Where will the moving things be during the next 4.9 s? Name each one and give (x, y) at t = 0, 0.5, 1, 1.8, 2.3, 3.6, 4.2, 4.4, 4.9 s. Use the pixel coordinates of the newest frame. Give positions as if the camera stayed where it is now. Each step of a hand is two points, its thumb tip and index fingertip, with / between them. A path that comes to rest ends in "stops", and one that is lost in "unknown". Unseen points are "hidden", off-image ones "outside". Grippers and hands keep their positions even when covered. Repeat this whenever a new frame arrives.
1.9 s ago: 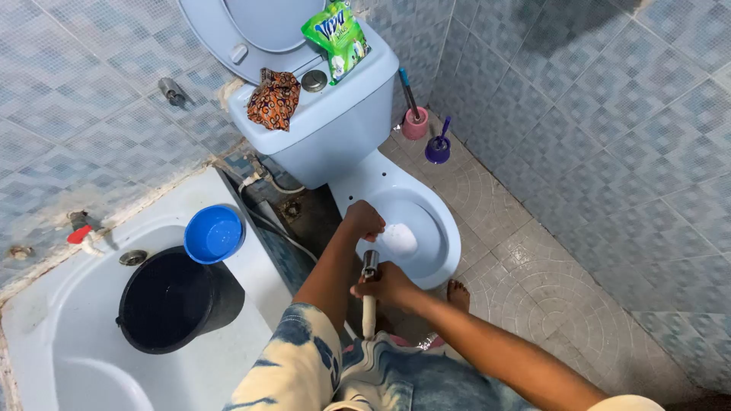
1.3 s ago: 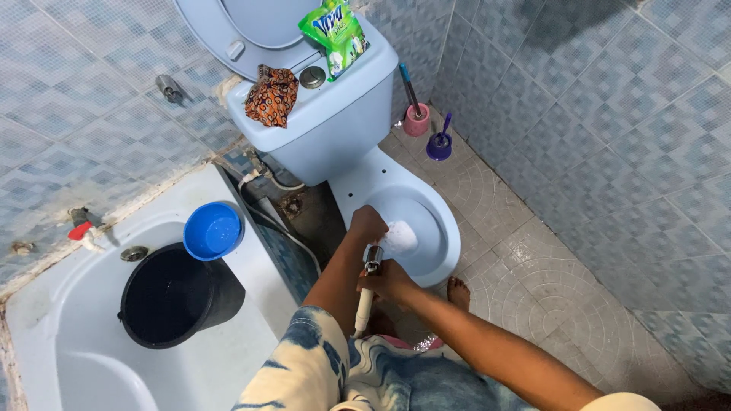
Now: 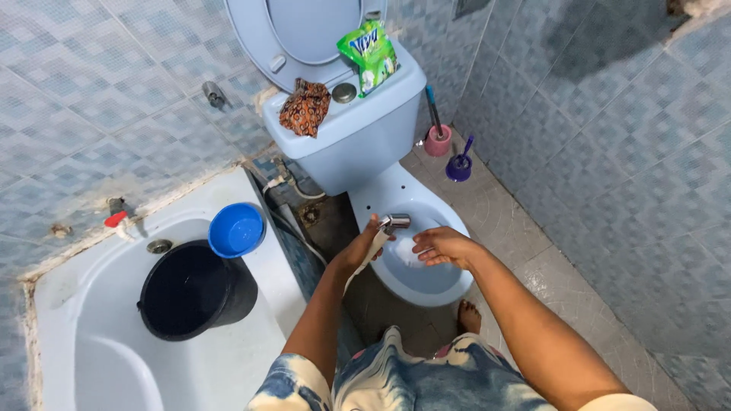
handheld bidet sprayer with chrome head: (382, 235) (384, 233) (378, 232) (376, 230) (376, 231) (389, 269) (384, 280) (385, 279) (391, 272)
left hand: (373, 218)/(393, 242) (385, 219)/(386, 244) (379, 218)/(379, 241) (384, 219)/(376, 237) (385, 221)/(374, 241) (392, 228)/(397, 222) (400, 241)/(405, 237) (408, 237)/(398, 242) (405, 233)/(399, 235)
right hand: (417, 243)/(413, 242) (419, 229)/(417, 231) (419, 224)/(415, 222) (416, 217)/(411, 219) (406, 223)/(405, 223) (375, 280)/(381, 269) (367, 300)/(368, 285) (366, 297)/(374, 290) (366, 287)/(378, 297)

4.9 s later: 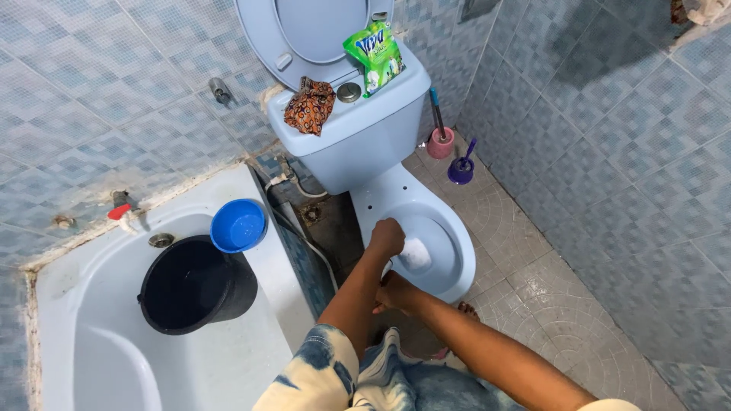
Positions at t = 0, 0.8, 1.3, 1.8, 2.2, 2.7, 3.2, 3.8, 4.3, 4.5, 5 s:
handheld bidet sprayer with chrome head: (385, 274) (382, 271) (382, 267) (388, 250) (382, 232) (374, 225) (372, 226) (354, 225) (358, 229) stops
left hand: (400, 236)/(395, 238) (403, 245)/(395, 242) (402, 235)/(397, 248) (388, 228)/(402, 242) (386, 216)/(384, 243) (380, 210)/(373, 235) (381, 213)/(367, 239) (367, 208)/(355, 236) (373, 214)/(357, 242) stops
right hand: (360, 288)/(371, 298) (360, 280)/(367, 293) (363, 272)/(368, 268) (391, 268)/(389, 253) (426, 230)/(418, 229) (417, 213)/(411, 211) (423, 221)/(423, 219) (431, 217)/(432, 218) (436, 218)/(434, 219) stops

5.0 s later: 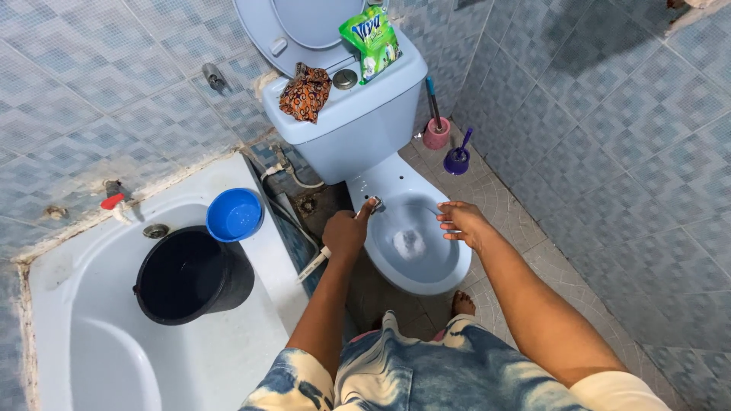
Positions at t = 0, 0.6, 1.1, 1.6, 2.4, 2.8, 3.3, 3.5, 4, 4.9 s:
handheld bidet sprayer with chrome head: (360, 217) (363, 213) (371, 227) (372, 233) (357, 226) (355, 220) (364, 228) (360, 228) (359, 219) (370, 229)
left hand: (375, 200)/(360, 230) (378, 201)/(362, 225) (393, 218)/(367, 240) (392, 223)/(364, 245) (375, 214)/(353, 237) (370, 205)/(352, 229) (383, 215)/(363, 237) (380, 215)/(359, 238) (378, 206)/(358, 232) (391, 216)/(365, 242)
right hand: (439, 207)/(439, 207) (440, 209)/(440, 210) (434, 210)/(435, 210) (438, 212)/(439, 214) (443, 220)/(443, 222) stops

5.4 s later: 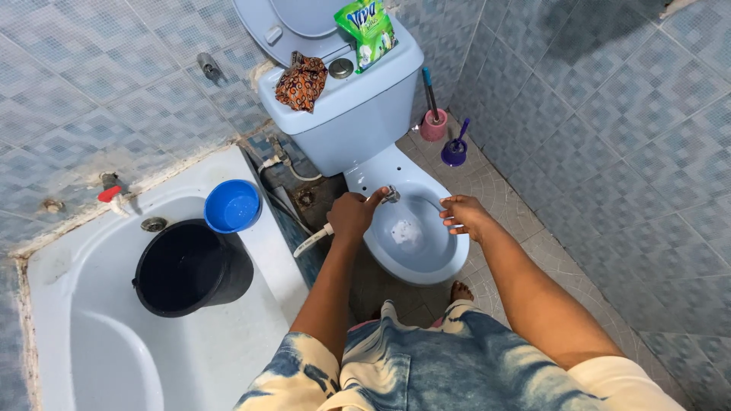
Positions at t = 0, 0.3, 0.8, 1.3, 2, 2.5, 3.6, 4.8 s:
left hand: (390, 191)/(365, 217) (378, 192)/(357, 204) (385, 194)/(362, 213) (389, 195)/(366, 220) (380, 187)/(358, 204) (380, 191)/(356, 212) stops

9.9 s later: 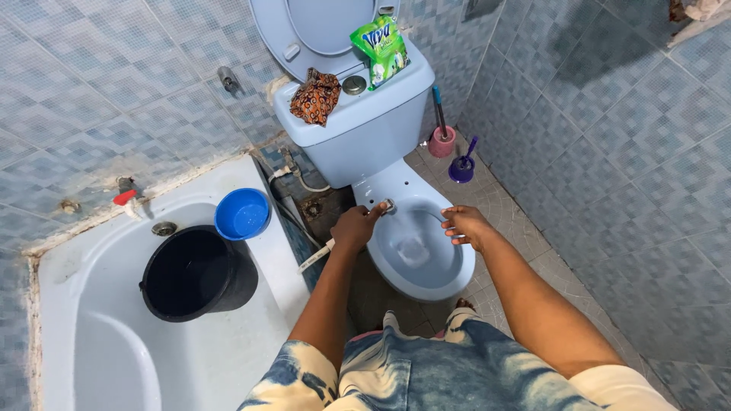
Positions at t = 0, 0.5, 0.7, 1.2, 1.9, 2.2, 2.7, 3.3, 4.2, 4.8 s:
left hand: (385, 206)/(370, 220) (392, 211)/(375, 231) (392, 217)/(373, 235) (385, 210)/(368, 225) (391, 208)/(371, 221) (391, 205)/(373, 221) (385, 207)/(365, 221) stops

